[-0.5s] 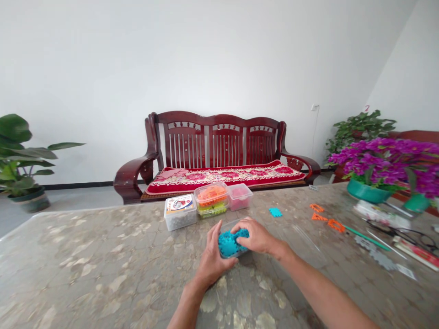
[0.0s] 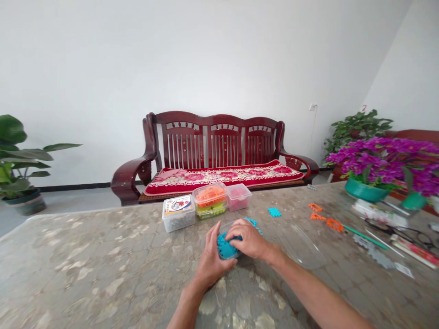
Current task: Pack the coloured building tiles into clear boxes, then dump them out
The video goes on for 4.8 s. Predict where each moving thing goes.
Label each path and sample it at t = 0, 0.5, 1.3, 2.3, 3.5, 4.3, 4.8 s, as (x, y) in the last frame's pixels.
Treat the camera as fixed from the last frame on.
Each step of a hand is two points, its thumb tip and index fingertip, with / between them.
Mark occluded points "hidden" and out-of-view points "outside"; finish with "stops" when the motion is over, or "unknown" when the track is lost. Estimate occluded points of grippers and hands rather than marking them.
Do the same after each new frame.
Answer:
clear box of blue tiles: (233, 242) (236, 240) (236, 240) (234, 241) (230, 247) (225, 236) (225, 237)
solid blue square tile: (274, 212) (273, 211) (260, 211) (236, 236) (226, 246) (248, 265) (248, 265)
left hand: (231, 258)/(221, 223) (230, 260)/(220, 223) (230, 259)/(220, 222) (230, 259)/(220, 223) (227, 262)/(221, 226) (219, 251)/(210, 220) (219, 253)/(211, 221)
right hand: (231, 240)/(225, 242) (271, 213)/(275, 205) (261, 216)/(262, 203) (237, 236)/(229, 234) (233, 244)/(226, 243) (253, 235)/(248, 238) (259, 234)/(260, 233)

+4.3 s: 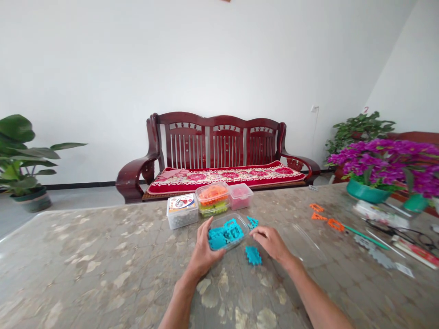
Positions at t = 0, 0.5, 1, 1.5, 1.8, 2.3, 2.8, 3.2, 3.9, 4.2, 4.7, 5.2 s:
clear box of blue tiles: (228, 234) (228, 234) (230, 238) (233, 241) (234, 240) (235, 240) (233, 240) (232, 239) (231, 239) (231, 237) (230, 237) (227, 237)
solid blue square tile: (253, 255) (253, 255) (253, 255) (253, 255) (253, 255) (253, 255) (253, 255) (253, 255) (253, 255) (251, 263) (249, 273) (224, 229)
blue triangle tile: hidden (263, 232) (267, 233) (237, 232) hidden hidden hidden hidden hidden hidden hidden hidden
blue triangle tile: (252, 222) (252, 222) (252, 222) (252, 222) (252, 222) (254, 220) (254, 221) (244, 214) (233, 228) (233, 228) (233, 228) hidden
left hand: (222, 248)/(213, 218) (222, 250)/(214, 219) (223, 252)/(218, 220) (228, 257)/(220, 220) (228, 257)/(221, 221) (226, 257)/(220, 221) (224, 258)/(219, 221) stops
right hand: (255, 233)/(250, 236) (261, 233)/(262, 231) (267, 231)/(263, 228) (238, 230)/(230, 229) (253, 222)/(245, 220) (255, 224)/(255, 216) (260, 225)/(255, 217) (251, 219)/(246, 215) (254, 225)/(246, 221) (256, 257)/(256, 249) (258, 272)/(252, 267) (232, 229)/(223, 222)

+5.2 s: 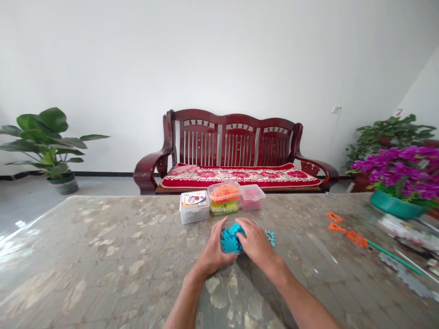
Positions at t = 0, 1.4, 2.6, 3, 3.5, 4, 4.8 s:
blue triangle tile: (270, 238) (269, 235) (268, 230) (268, 226) (246, 224) (241, 231) hidden
left hand: (233, 256)/(228, 218) (232, 257)/(232, 229) (230, 241)/(232, 231) (229, 244)/(235, 240) (226, 241)/(231, 238) (226, 241)/(231, 238) (235, 256)/(226, 222)
right hand: (243, 231)/(234, 222) (271, 238)/(270, 232) (272, 233)/(271, 224) (275, 229)/(271, 222) (259, 230)/(247, 225) (250, 230)/(244, 226) (237, 242)/(236, 242)

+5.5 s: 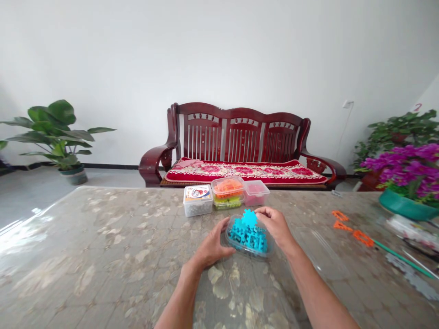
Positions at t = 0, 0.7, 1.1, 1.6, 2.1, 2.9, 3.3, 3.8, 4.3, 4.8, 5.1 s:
small blue toothed tile: (249, 219) (242, 224) stops
left hand: (232, 252)/(231, 218) (232, 248)/(235, 224) (232, 246)/(235, 224) stops
right hand: (257, 214)/(253, 214) (253, 227)/(248, 221) (258, 223)/(251, 220) (263, 229)/(258, 231) (256, 229)/(254, 231) (273, 224)/(273, 229) (264, 222)/(262, 227) (244, 230)/(241, 232) (244, 232)/(240, 235) (263, 231)/(257, 229) (265, 236)/(255, 231)

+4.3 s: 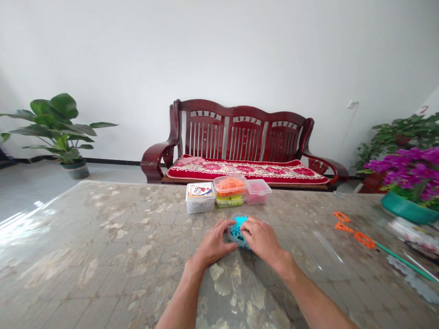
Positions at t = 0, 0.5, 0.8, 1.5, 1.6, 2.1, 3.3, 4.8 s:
clear plastic lid: (324, 253) (324, 253) (324, 253) (324, 253) (324, 253) (324, 253) (326, 256) (300, 251)
left hand: (234, 245)/(238, 224) (234, 245)/(240, 224) (233, 244)/(239, 225) (233, 244)/(240, 226) (233, 243)/(240, 226) (232, 244)/(240, 225) (235, 233)/(233, 217) (236, 233)/(234, 225)
right hand: (246, 230)/(242, 233) (265, 229)/(259, 228) (267, 235)/(257, 230) (265, 223)/(257, 218) (262, 226)/(255, 219) (262, 228)/(255, 225) (310, 252)/(327, 242) (316, 242)/(312, 240)

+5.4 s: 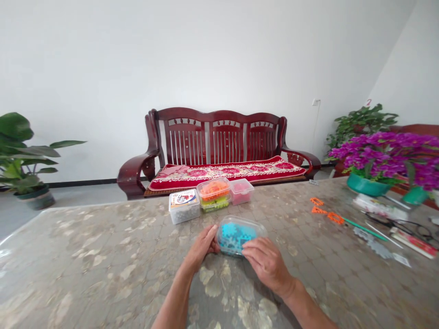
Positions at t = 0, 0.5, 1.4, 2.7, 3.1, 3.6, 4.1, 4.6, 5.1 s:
clear plastic lid: (242, 233) (240, 233) (243, 234) (247, 238) (249, 240) (249, 243) (249, 244) (243, 236) (251, 237)
left hand: (218, 226)/(222, 231) (225, 231)/(223, 230) (237, 230)/(239, 216) (234, 223)/(236, 217) (230, 221)/(234, 218) (231, 222)/(234, 218) (223, 238)/(218, 227) (225, 231)/(218, 220) (227, 221)/(228, 220)
right hand: (247, 254)/(241, 255) (248, 234)/(246, 221) (245, 237)/(245, 220) (253, 230)/(247, 221) (259, 225)/(250, 218) (259, 227)/(250, 221) (270, 233)/(259, 234) (267, 236)/(257, 240) (263, 236)/(259, 223)

